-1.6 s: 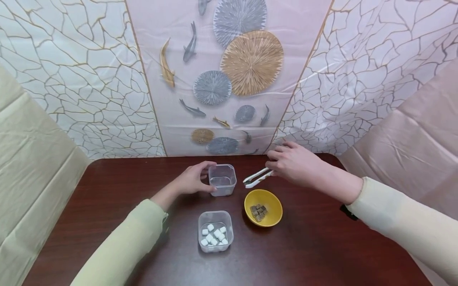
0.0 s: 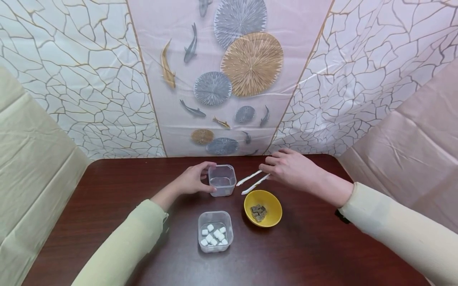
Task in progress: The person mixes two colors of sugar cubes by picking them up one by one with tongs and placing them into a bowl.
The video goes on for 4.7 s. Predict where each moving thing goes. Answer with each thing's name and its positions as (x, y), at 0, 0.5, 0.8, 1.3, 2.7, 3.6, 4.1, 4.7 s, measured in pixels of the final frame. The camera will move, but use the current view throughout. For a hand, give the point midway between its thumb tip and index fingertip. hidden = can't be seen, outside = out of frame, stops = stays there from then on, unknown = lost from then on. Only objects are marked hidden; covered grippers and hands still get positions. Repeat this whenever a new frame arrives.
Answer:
white tongs: (254, 180) (239, 165) (232, 162) (232, 158) (231, 174) (228, 178) stops
right hand: (269, 172) (256, 160) (250, 158) (250, 155) (246, 170) (239, 173) (239, 173) (243, 170)

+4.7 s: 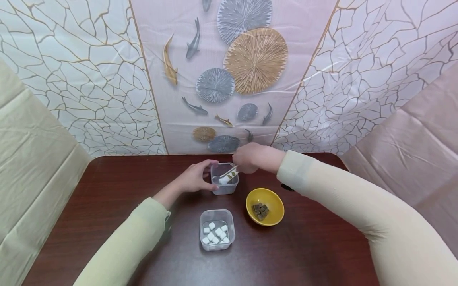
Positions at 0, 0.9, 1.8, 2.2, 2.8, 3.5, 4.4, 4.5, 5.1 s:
white tongs: (230, 174) (256, 171) (268, 200) (267, 201) (249, 171) (233, 170) (231, 178) (231, 178) (228, 176)
brown sugar cube: (222, 178) (243, 173) (256, 203) hidden hidden hidden hidden hidden hidden
right hand: (245, 168) (276, 169) (285, 198) (285, 199) (270, 170) (248, 166) (242, 169) stops

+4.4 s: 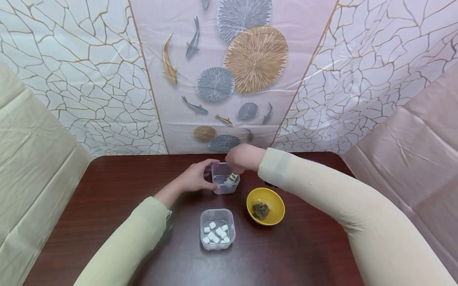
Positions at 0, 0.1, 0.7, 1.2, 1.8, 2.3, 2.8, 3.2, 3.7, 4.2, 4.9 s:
white tongs: (232, 177) (232, 177) (229, 175) (230, 177) (230, 173) (231, 176) (229, 174) (229, 174) (230, 176) (231, 169) (254, 170)
brown sugar cube: hidden hidden hidden hidden hidden hidden hidden hidden hidden (223, 173) (243, 175)
right hand: (242, 169) (241, 169) (240, 167) (244, 170) (244, 166) (246, 170) (244, 167) (244, 169) (242, 169) (247, 164) (273, 166)

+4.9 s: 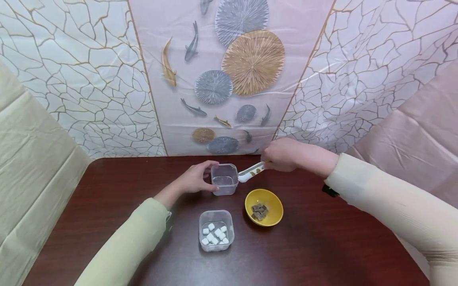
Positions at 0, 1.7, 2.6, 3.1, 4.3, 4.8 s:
white tongs: (253, 171) hidden (244, 162) (235, 166) (232, 177) (232, 177)

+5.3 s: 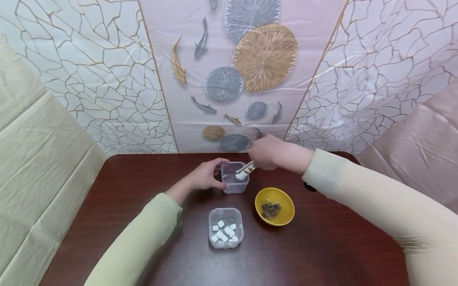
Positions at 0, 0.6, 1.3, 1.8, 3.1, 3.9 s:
white tongs: (246, 169) (267, 168) (288, 196) (289, 200) (267, 192) (244, 207)
brown sugar cube: (238, 173) (255, 172) (276, 201) hidden hidden hidden
left hand: (233, 173) (233, 173) (233, 174) (234, 174) (227, 170) (217, 202)
right hand: (262, 164) (285, 165) (307, 193) (308, 198) (285, 191) (266, 204)

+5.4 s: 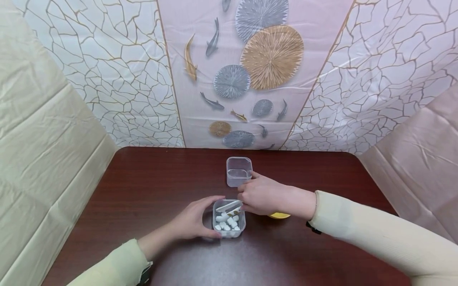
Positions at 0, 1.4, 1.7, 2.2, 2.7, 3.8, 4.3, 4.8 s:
white tongs: (230, 208) (225, 211) (226, 209) (229, 206) (228, 209) (230, 206) (247, 198) (276, 191)
white sugar cube: (218, 218) (218, 218) (218, 218) (218, 218) (218, 218) (219, 210) (234, 201) (262, 193)
right hand: (247, 205) (238, 203) (242, 200) (249, 199) (245, 202) (248, 198) (269, 193) (294, 189)

